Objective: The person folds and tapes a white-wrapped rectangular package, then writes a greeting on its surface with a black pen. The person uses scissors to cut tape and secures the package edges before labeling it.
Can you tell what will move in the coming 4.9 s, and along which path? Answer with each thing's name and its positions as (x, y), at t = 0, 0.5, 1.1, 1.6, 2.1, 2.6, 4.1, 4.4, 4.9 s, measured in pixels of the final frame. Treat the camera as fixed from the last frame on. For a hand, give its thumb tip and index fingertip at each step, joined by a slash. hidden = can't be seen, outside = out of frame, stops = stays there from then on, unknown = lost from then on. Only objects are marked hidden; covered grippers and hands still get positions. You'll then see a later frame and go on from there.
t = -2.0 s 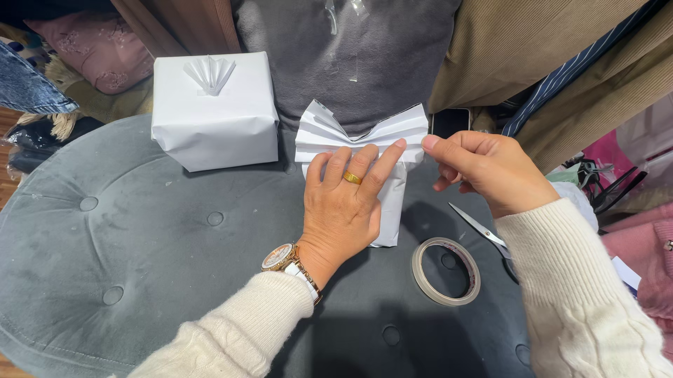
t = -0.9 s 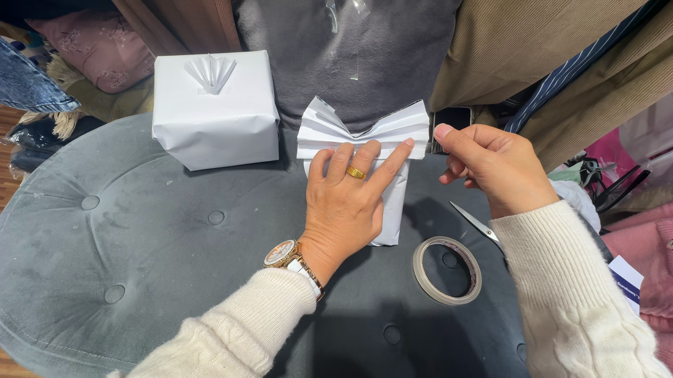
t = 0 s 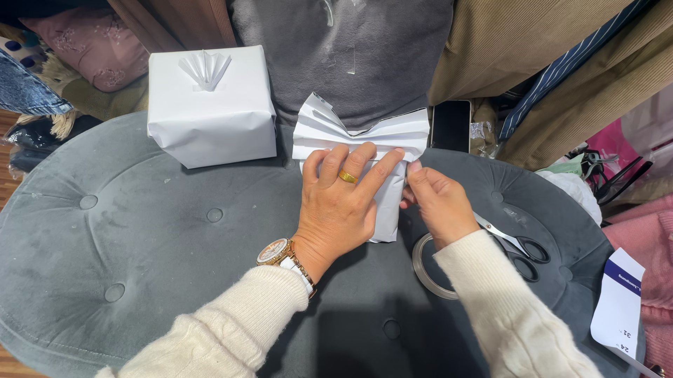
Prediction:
flat white package with pleated top: (361, 166) (356, 169) (354, 167) (361, 167) (362, 165) (369, 194) (360, 223) (361, 226) (356, 221)
roll of clear tape: (433, 267) (433, 267) (433, 267) (433, 267) (433, 267) (433, 267) (451, 244) (449, 231) (453, 168)
left hand: (364, 191)/(399, 153) (362, 197)/(394, 153) (359, 198)/(388, 150) (351, 189)/(384, 146) (345, 186)/(377, 143) (323, 164)/(324, 150) (360, 197)/(331, 142) (365, 185)/(358, 139) (374, 179)/(387, 166)
right hand: (413, 162)/(403, 191) (405, 163)/(394, 180) (403, 169)/(377, 170) (406, 171)/(382, 169) (381, 186)/(382, 162) (400, 200)/(394, 189) (478, 240)/(486, 237) (476, 228)/(481, 225) (482, 170)/(485, 166)

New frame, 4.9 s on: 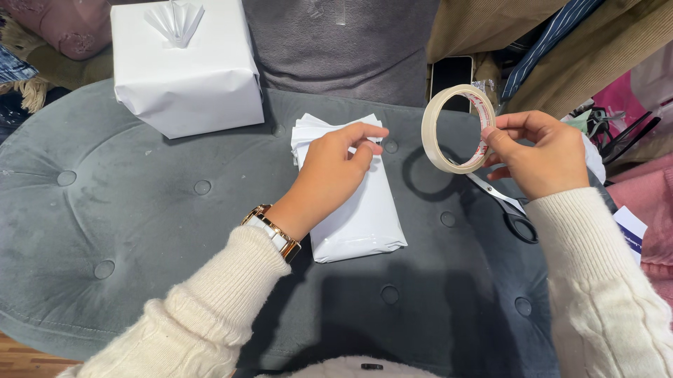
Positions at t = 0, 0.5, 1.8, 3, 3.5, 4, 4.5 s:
flat white package with pleated top: (352, 191) (352, 192) (347, 189) (367, 125) (327, 139) (323, 153) (326, 149)
roll of clear tape: (459, 129) (447, 145) (379, 197) stops
small strip of clear tape: hidden hidden hidden hidden (348, 52) (323, 55) (336, 53)
left hand: (371, 146)/(385, 131) (312, 144)/(318, 128) (301, 169)/(281, 151) (342, 132)/(316, 103) (305, 143)/(279, 121) (239, 100)/(284, 81) (322, 52)/(328, 44)
right hand: (488, 132)/(490, 128) (475, 147)/(473, 144) outside/(342, 4) (434, 10)/outside (349, 137)/(368, 24) (342, 102)/(337, 48) (335, 99)/(338, 68)

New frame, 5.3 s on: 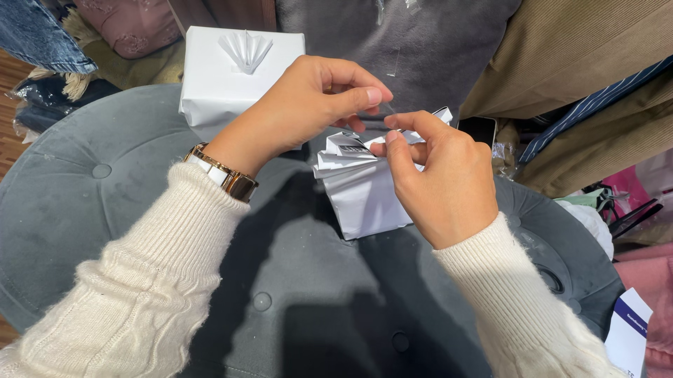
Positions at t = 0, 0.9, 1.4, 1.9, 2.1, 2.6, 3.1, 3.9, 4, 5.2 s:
flat white package with pleated top: (373, 181) (376, 186) (375, 181) (365, 189) (361, 190) (374, 176) (371, 168) (365, 181) (365, 179) (387, 194)
small strip of clear tape: (387, 109) (389, 121) (380, 147) hidden hidden hidden hidden hidden hidden hidden
left hand: (377, 97)/(384, 98) (385, 105)/(391, 118) (376, 135)/(378, 138) (365, 147)/(365, 151) (364, 147)/(368, 154) (371, 144)/(376, 151) (360, 124)/(360, 135) (365, 135)/(373, 137) (363, 134)/(363, 121) (323, 150)/(344, 162)
right hand: (393, 134)/(390, 126) (395, 127)/(384, 144) (381, 154)/(379, 184) (372, 173)/(369, 200) (371, 169)/(368, 196) (371, 196)/(363, 206) (407, 132)/(396, 155) (377, 147)/(371, 171) (375, 149)/(370, 173) (403, 191)/(408, 196)

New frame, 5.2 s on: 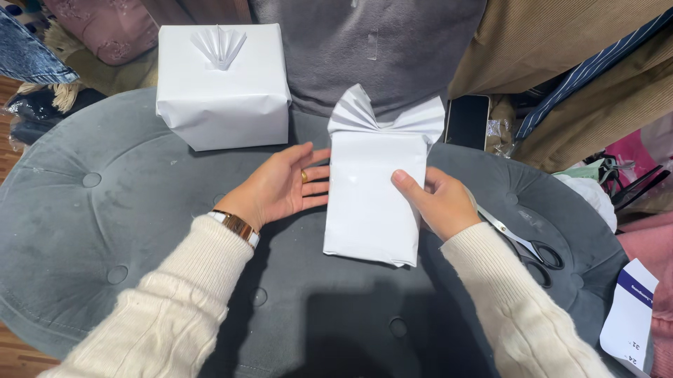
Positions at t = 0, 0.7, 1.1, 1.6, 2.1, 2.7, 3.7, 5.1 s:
flat white package with pleated top: (379, 184) (365, 204) (363, 205) (362, 206) (362, 205) (372, 201) (375, 214) (375, 214)
roll of clear tape: (448, 201) (448, 201) (448, 201) (448, 201) (448, 201) (455, 200) (624, 105) (514, 83)
left hand: (311, 144)/(334, 154) (327, 178)/(317, 164) (341, 188)/(331, 168) (340, 192)/(325, 168) (339, 190)/(329, 163) (343, 162)/(359, 144) (511, 42)/(518, 67) outside/(476, 55)
right hand: (396, 178)/(403, 183) (440, 174)/(444, 177) (402, 204)/(408, 201) (400, 207)/(407, 198) (400, 205)/(408, 180) (466, 182)/(473, 174) (608, 102)/(582, 88) (490, 111)/(540, 71)

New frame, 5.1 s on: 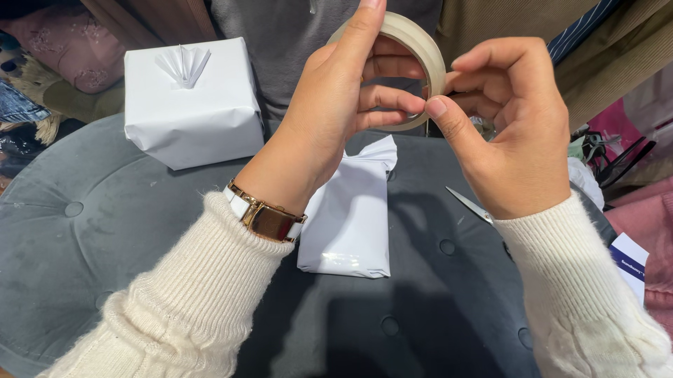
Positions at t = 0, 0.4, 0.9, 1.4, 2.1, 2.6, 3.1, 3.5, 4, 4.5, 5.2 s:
roll of clear tape: (389, 71) (394, 60) (397, 98) (434, 71) (391, 89) (373, 92) (368, 89) (414, 64) (400, 49) (396, 60) (418, 66)
left hand: outside/(413, 50) outside/(436, 76) (369, 53)/(381, 43) (383, 61)/(407, 43) (395, 49)/(401, 75) (388, 54)/(392, 74) (390, 54)/(392, 74) (413, 111)/(421, 99) (365, 92)/(379, 82) (402, 41)/(432, 51) (432, 121)/(434, 107)
right hand: (429, 101)/(467, 58) (428, 94)/(468, 49) (444, 110)/(450, 93) (467, 99)/(448, 86) (450, 94)/(463, 59) (396, 116)/(423, 85) (393, 115)/(417, 95) (483, 59)/(438, 48) (448, 91)/(427, 73) (415, 119)/(398, 113) (473, 57)/(419, 47)

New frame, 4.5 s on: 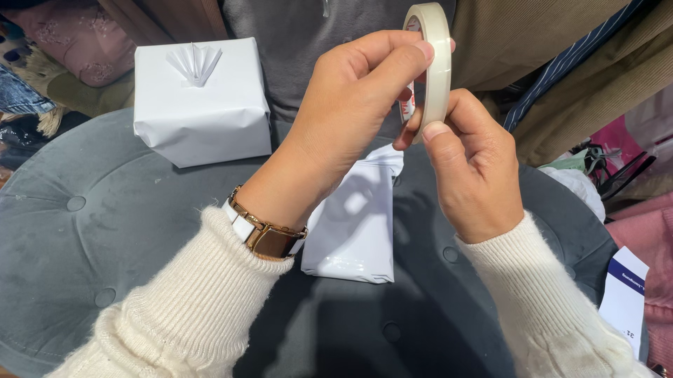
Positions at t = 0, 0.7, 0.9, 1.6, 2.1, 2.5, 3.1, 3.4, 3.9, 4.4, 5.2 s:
roll of clear tape: (425, 71) (451, 77) (454, 76) (438, 58) (413, 86) (416, 83) (409, 83) (400, 92) (457, 72) (441, 86) (412, 93)
left hand: (420, 48)/(449, 60) (446, 129)/(448, 116) (433, 134)/(437, 117) (389, 80)/(415, 74) (395, 61)/(420, 101) (409, 77)/(443, 90) (415, 103)/(450, 68) (366, 46)/(426, 39) (429, 75)/(439, 113) (425, 146)/(435, 135) (391, 88)/(429, 91)
right hand: (428, 127)/(410, 120) (492, 68)/(437, 55) (495, 68)/(454, 64) (446, 106)/(414, 115) (394, 154)/(383, 142) (406, 147)/(392, 131) (418, 134)/(388, 124) (386, 163)/(379, 148) (465, 121)/(435, 125) (498, 79)/(449, 72) (402, 145)/(386, 144)

